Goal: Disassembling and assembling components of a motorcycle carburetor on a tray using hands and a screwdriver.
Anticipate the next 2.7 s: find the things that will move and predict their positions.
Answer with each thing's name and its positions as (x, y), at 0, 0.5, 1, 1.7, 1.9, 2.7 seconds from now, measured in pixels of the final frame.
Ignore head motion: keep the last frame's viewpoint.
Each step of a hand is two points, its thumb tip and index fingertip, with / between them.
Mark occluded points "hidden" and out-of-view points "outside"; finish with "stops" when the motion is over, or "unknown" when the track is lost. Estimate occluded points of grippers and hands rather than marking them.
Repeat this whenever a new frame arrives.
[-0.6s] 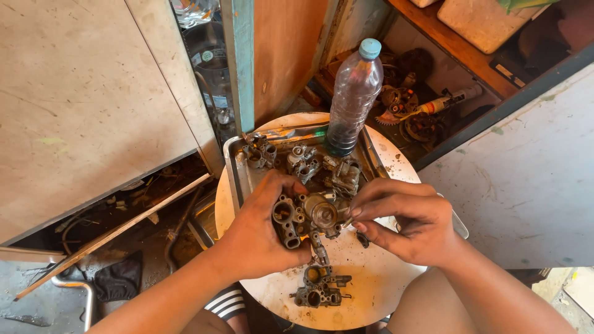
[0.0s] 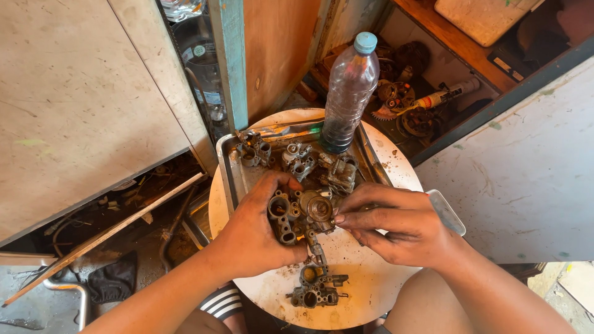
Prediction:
metal carburetor body: (300, 215) (302, 214) (302, 214) (311, 233) (313, 235) (311, 240)
left hand: (313, 246)/(299, 191) (312, 251)/(302, 195) (311, 250)/(302, 195) (306, 267)/(316, 216) (309, 273)/(319, 221) (305, 267)/(323, 222)
right hand: (351, 228)/(340, 220) (353, 225)/(335, 222) (346, 219)/(338, 216) (345, 225)/(340, 232) (337, 234)/(349, 233) (342, 253)/(341, 239)

